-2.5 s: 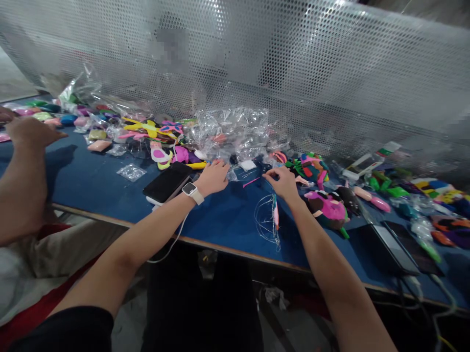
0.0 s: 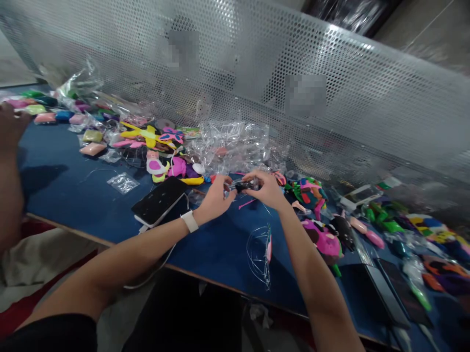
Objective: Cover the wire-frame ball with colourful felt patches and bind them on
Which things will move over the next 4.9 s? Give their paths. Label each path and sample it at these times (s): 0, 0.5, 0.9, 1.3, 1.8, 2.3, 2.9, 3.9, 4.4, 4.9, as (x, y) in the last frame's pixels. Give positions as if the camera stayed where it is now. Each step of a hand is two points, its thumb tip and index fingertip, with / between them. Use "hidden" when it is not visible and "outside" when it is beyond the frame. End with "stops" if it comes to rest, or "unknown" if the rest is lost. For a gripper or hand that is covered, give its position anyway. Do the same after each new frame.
blue clay lump: (280, 190) (280, 190) (280, 190) (280, 190) (280, 190) (280, 190) (280, 190) (280, 189) (285, 174) (268, 174)
clear plastic wrapper of the blue clay: (277, 188) (277, 188) (277, 188) (277, 188) (277, 188) hidden hidden (274, 184) (273, 182) (259, 175)
small clear bag with dark contents: (236, 187) (240, 186) (236, 188) (236, 191) (236, 197) (230, 197) stops
left hand: (235, 191)/(234, 183) (237, 188)/(236, 184) (235, 189)/(236, 184) (232, 189)/(233, 192) (232, 193)/(233, 197) (226, 180)/(229, 181) (227, 190)/(228, 192) (232, 196)/(233, 197) (239, 192)/(242, 188) (255, 176)/(252, 182)
right hand: (243, 189)/(242, 180) (245, 186)/(246, 186) (241, 191)/(238, 191) (240, 190)/(240, 193) (238, 193)/(239, 196) (250, 187)/(247, 184) (251, 183)/(248, 185) (276, 191)/(277, 186) (275, 179)/(281, 168) (259, 176)/(272, 170)

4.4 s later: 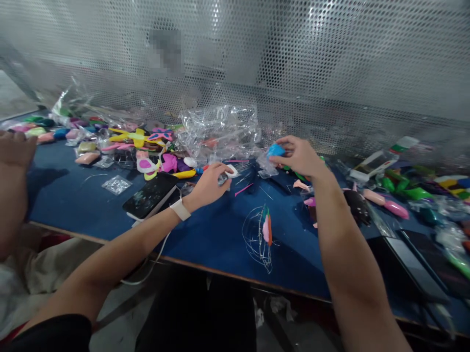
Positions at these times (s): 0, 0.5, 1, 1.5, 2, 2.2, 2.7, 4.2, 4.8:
blue clay lump: (276, 151) (257, 153) (241, 162) (243, 159) (240, 162) (240, 163) (243, 164) (241, 170) (239, 169)
clear plastic wrapper of the blue clay: (267, 163) (251, 157) (241, 164) stops
left hand: (230, 177)/(233, 173) (245, 159)/(243, 166) (248, 168)/(240, 174) (241, 165)/(238, 169) (237, 172)/(237, 164) (237, 170)/(241, 161) (239, 168)/(244, 161) (239, 162)/(243, 166) (240, 162)/(242, 165)
right hand: (267, 158)/(273, 147) (249, 158)/(263, 150) (240, 165)/(244, 166) (247, 169)/(250, 166) (244, 168)/(251, 162) (243, 168)/(251, 162) (246, 167)/(245, 161) (249, 166)/(245, 167) (248, 168)/(252, 154)

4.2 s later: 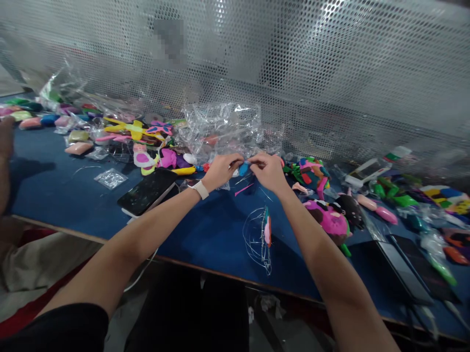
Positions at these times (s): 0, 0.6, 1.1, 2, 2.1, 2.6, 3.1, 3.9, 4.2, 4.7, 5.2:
blue clay lump: (244, 169) (242, 169) (244, 165) (243, 169) (242, 169) (256, 169) (252, 177) (249, 157) stops
clear plastic wrapper of the blue clay: (245, 164) (244, 164) (245, 159) (246, 161) (245, 161) (249, 160) (250, 166) (240, 154) stops
left hand: (241, 162)/(244, 165) (242, 161)/(243, 164) (241, 156)/(241, 157) (242, 160)/(242, 162) (242, 159)/(241, 161) (249, 159)/(244, 161) (254, 167)/(248, 170) (241, 147)/(235, 154) (244, 149)/(237, 157) (243, 149)/(232, 157) (242, 156)/(229, 158)
right hand: (251, 165)/(247, 167) (250, 168)/(255, 154) (248, 163)/(253, 153) (246, 164)/(258, 153) (246, 162)/(258, 153) (248, 160)/(260, 155) (248, 162)/(258, 156) (243, 161)/(251, 156) (243, 162)/(250, 154) (256, 154)/(257, 154) (252, 158)/(259, 156)

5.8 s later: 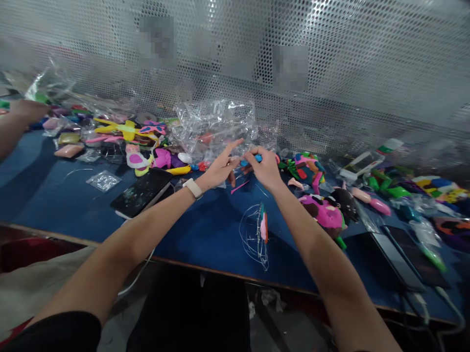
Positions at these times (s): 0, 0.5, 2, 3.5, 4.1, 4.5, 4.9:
blue clay lump: (253, 159) (258, 159) (249, 160) (255, 161) (261, 158) (258, 163) (252, 169)
left hand: (241, 160)/(243, 139) (239, 166)/(244, 143) (243, 165)/(252, 143) (235, 158)/(237, 156) (237, 155)/(237, 159) stops
right hand: (244, 150)/(247, 157) (263, 137)/(260, 146) (249, 144)/(234, 154) (239, 159)/(240, 163) (244, 159)/(244, 160) (246, 163)/(240, 162) (244, 164)/(239, 166)

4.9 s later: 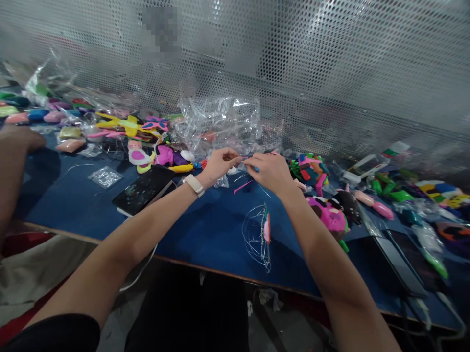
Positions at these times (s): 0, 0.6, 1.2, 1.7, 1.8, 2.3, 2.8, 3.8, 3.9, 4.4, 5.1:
blue clay lump: (256, 169) hidden hidden (262, 162) (262, 162) (267, 152) (262, 157) (267, 151) (265, 152) (264, 155) (272, 144)
clear plastic wrapper of the blue clay: (242, 161) (241, 160) (244, 160) (243, 156) (242, 155) (246, 148) (252, 159) (248, 154) stops
left hand: (243, 157)/(239, 160) (241, 154)/(241, 155) (250, 154)/(236, 165) (242, 147)/(240, 160) (240, 148)/(240, 158) (242, 151)/(241, 154) (259, 158)/(257, 161) (243, 153)/(243, 157) (245, 150)/(240, 160) (240, 145)/(236, 156) (239, 147)/(229, 157)
right hand: (248, 163)/(243, 165) (249, 160)/(242, 161) (252, 159)/(244, 162) (250, 158)/(243, 158) (250, 160)/(242, 157) (253, 148)/(249, 139) (255, 157)/(242, 149) (254, 148)/(255, 145) (250, 152)/(253, 149) (248, 155)/(250, 152) (276, 135)/(268, 127)

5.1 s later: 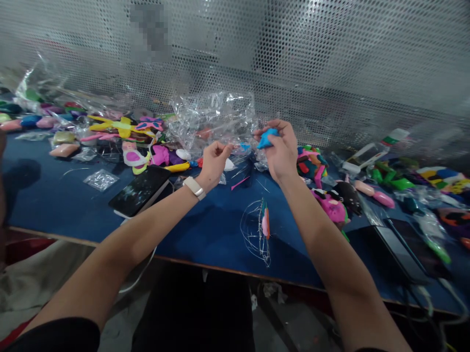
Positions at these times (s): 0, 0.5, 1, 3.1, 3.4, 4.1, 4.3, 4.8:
blue clay lump: (267, 138) (244, 152) (279, 139) hidden (291, 183) (256, 155) stops
left hand: (234, 143)/(224, 154) (243, 145)/(233, 157) (241, 143)/(228, 158) (237, 152)/(229, 148) (238, 148)/(228, 144) (234, 150)/(236, 149) (235, 151)/(237, 153) (237, 151)/(235, 156)
right hand: (270, 129)/(262, 121) (241, 157)/(229, 145) (290, 125)/(266, 125) unknown

